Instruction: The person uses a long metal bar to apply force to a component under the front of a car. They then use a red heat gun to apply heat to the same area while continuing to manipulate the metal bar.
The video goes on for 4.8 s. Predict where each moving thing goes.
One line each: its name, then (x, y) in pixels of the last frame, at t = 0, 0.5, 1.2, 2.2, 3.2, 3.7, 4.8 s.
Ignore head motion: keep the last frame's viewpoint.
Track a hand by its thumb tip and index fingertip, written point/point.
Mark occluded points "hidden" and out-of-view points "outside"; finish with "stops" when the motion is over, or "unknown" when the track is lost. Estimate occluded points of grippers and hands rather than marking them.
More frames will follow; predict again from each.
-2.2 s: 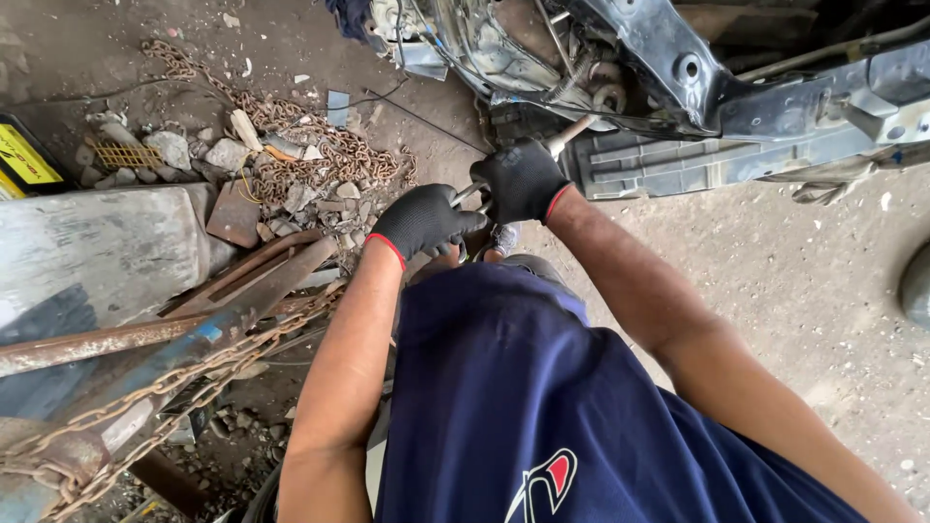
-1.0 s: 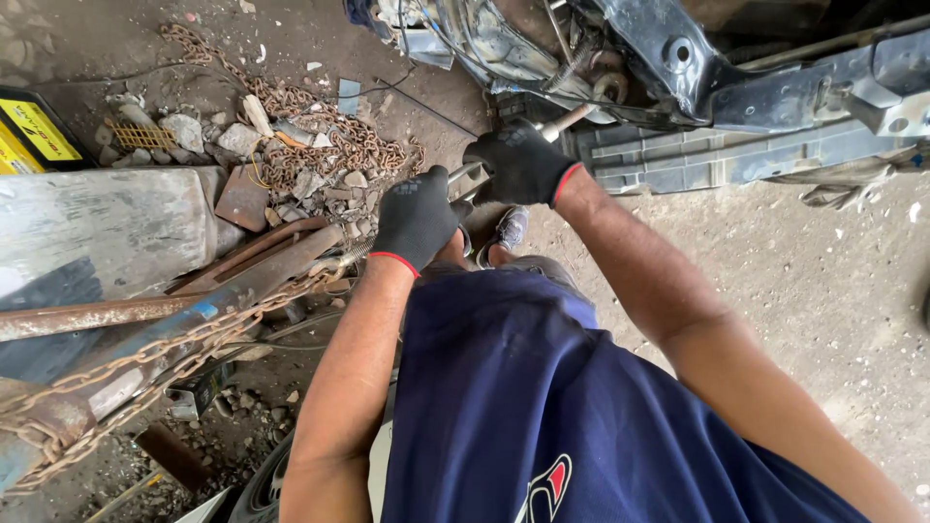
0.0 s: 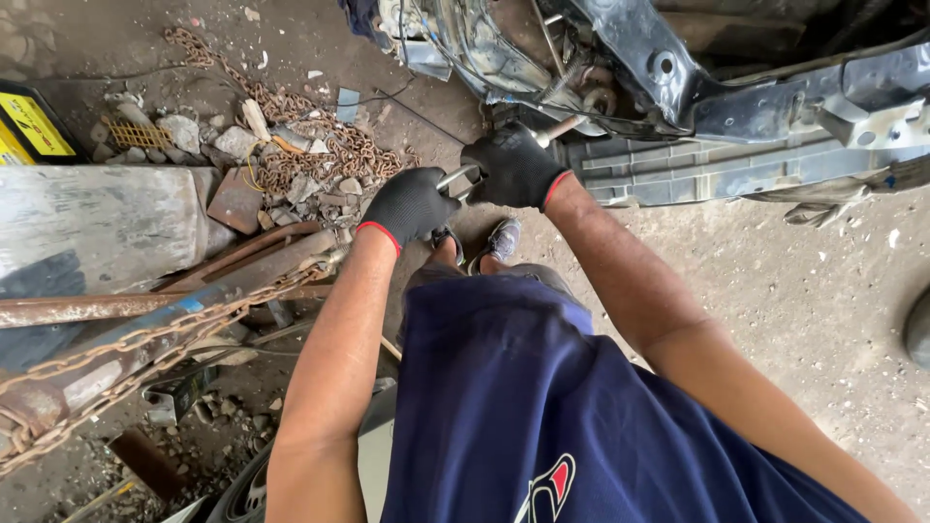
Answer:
left hand: (456, 207)/(445, 195) (451, 196)/(438, 184) (445, 191)/(440, 185) (445, 202)/(437, 208) (432, 172)/(431, 174) (461, 196)/(442, 183) (435, 179)/(432, 179)
right hand: (475, 200)/(475, 167) (466, 194)/(466, 158) (469, 188)/(472, 171) (464, 181)/(460, 161) (475, 195)/(466, 179) (476, 193)/(469, 156) (465, 177)/(461, 164)

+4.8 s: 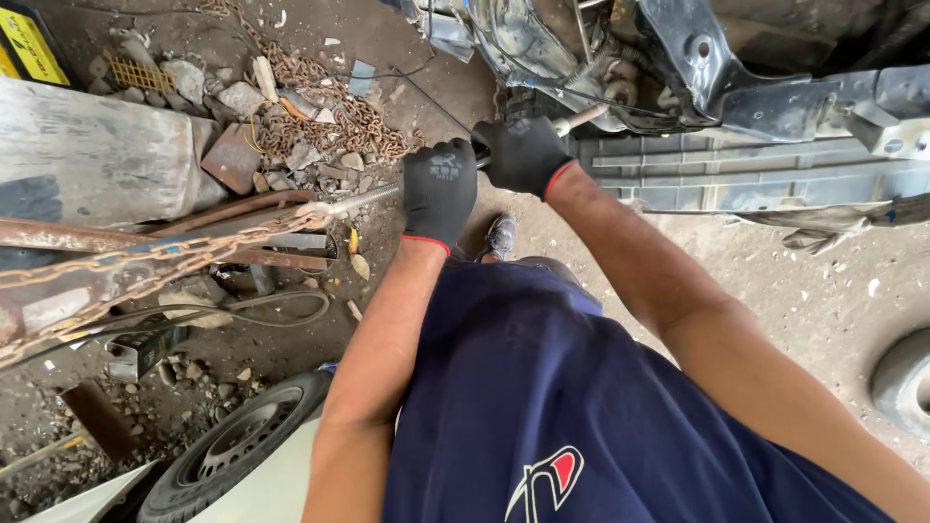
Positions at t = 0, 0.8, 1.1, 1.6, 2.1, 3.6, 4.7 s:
long metal turnbuckle bar: (472, 158) (474, 164) (470, 159) (479, 164) (495, 165) (498, 168) (513, 169)
left hand: (457, 158)/(453, 159) (462, 162)/(458, 167) (455, 145)/(450, 149) (486, 196)/(465, 186) (501, 194)/(489, 197) (496, 195)/(483, 186) (511, 194)/(504, 202)
right hand: (487, 161)/(484, 148) (493, 186)/(487, 162) (487, 176)/(482, 150) (498, 174)/(493, 144) (509, 161)/(513, 130) (573, 135)/(542, 152) (562, 130)/(557, 135)

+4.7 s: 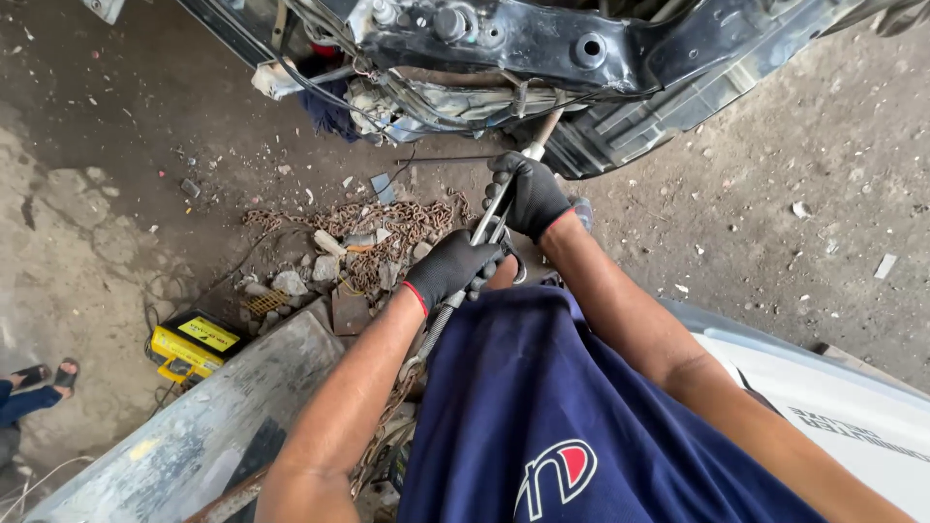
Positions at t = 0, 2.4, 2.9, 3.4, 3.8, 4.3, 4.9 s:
long metal turnbuckle bar: (487, 228) (501, 252) (501, 252) (501, 252) (501, 252) (514, 223) (513, 190)
red heat gun: hidden hidden (371, 209) (491, 256) (548, 270) (703, 263) (830, 223)
left hand: (500, 249)/(501, 258) (161, 145)/(210, 104) (342, 198)/(355, 186) (480, 232)/(497, 231) (521, 238)/(531, 246) (536, 244)/(519, 245) (534, 196)/(517, 208)

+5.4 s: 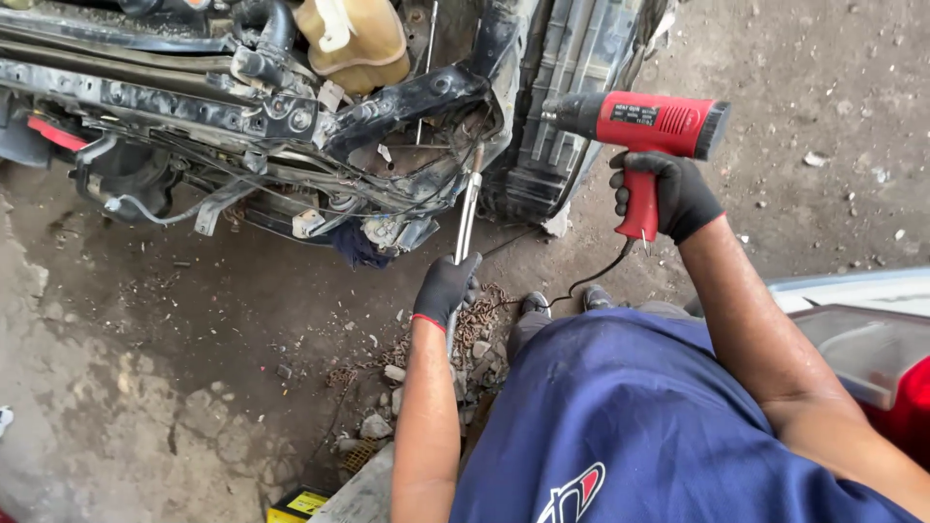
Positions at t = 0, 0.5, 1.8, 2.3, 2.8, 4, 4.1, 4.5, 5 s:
long metal turnbuckle bar: (459, 259) (461, 255) (462, 265) (467, 256) (465, 257) (472, 233) (474, 233) (477, 217) (480, 211)
red heat gun: (645, 134) (629, 128) (632, 134) (634, 125) (621, 133) (637, 121) (633, 123) (632, 116) (648, 114)
left hand: (478, 253)/(473, 270) (482, 256)/(481, 277) (481, 263)/(480, 284) (483, 254)/(481, 278) (482, 255)/(487, 278) (487, 231)/(485, 249) (488, 230)/(486, 247) (496, 204)/(491, 217) (494, 203)/(489, 228)
right hand: (632, 162)/(619, 163) (625, 151)/(611, 157) (624, 156)/(612, 162) (622, 158)/(614, 158) (610, 168)/(604, 164) (624, 162)/(621, 153) (620, 163)/(616, 154) (616, 155)/(611, 148) (623, 151)/(620, 145)

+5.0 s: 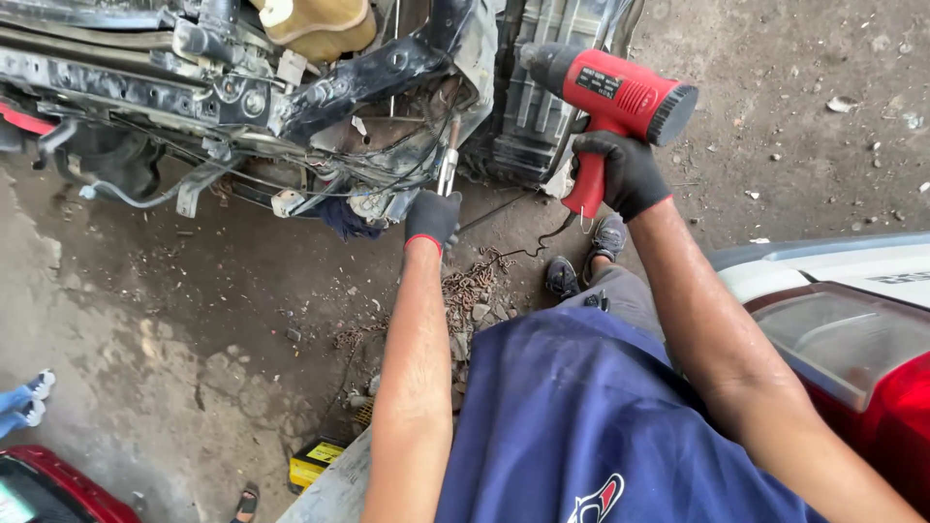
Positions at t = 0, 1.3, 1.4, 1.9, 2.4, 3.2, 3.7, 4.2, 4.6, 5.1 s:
long metal turnbuckle bar: (443, 199) (443, 212) (444, 212) (442, 213) (444, 219) (435, 247) (426, 259) stops
red heat gun: (609, 99) (620, 80) (618, 82) (634, 93) (636, 95) (619, 89) (604, 79) (617, 70) (631, 62) (625, 77)
left hand: (457, 192)/(454, 216) (452, 198)/(452, 224) (453, 198)/(453, 223) (453, 196)/(451, 222) (454, 202)/(449, 212) (456, 227)/(453, 247) (445, 230)/(445, 247) (445, 227)/(433, 249) (449, 235)/(450, 262) (448, 233)/(446, 262)
right hand: (581, 140)/(581, 132) (590, 123)/(585, 123) (589, 126)/(586, 123) (613, 139)/(602, 128) (612, 142)/(607, 130) (606, 137)/(601, 126) (595, 132)/(590, 114) (604, 121)/(598, 107) (612, 112)/(608, 101) (612, 127)/(607, 112)

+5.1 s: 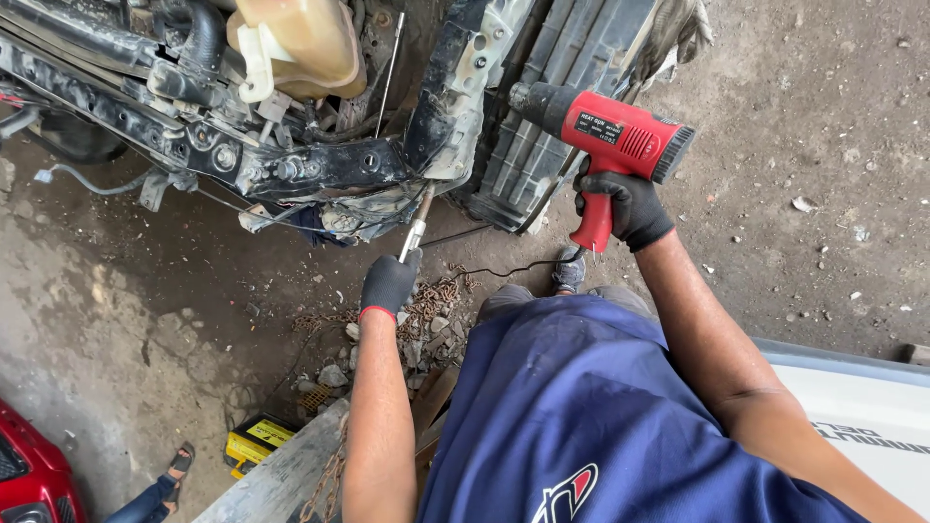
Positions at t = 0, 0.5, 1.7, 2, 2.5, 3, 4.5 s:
long metal turnbuckle bar: (397, 276) (398, 271) (408, 264) (414, 262) (417, 265) (413, 283) (413, 283)
red heat gun: (607, 139) (594, 144) (599, 133) (592, 139) (580, 147) (586, 149) (565, 145)
left hand: (419, 249)/(413, 275) (420, 245)/(416, 270) (421, 248)/(420, 263) (422, 251)/(422, 250) (429, 247)/(418, 220) (313, 178)/(294, 147) (297, 131)/(285, 124)
right hand: (588, 184)/(586, 167) (585, 190)/(578, 174) (582, 181)/(580, 160) (571, 185)/(572, 165) (560, 191)/(563, 169) (563, 194)/(569, 166) (542, 190)/(551, 160)

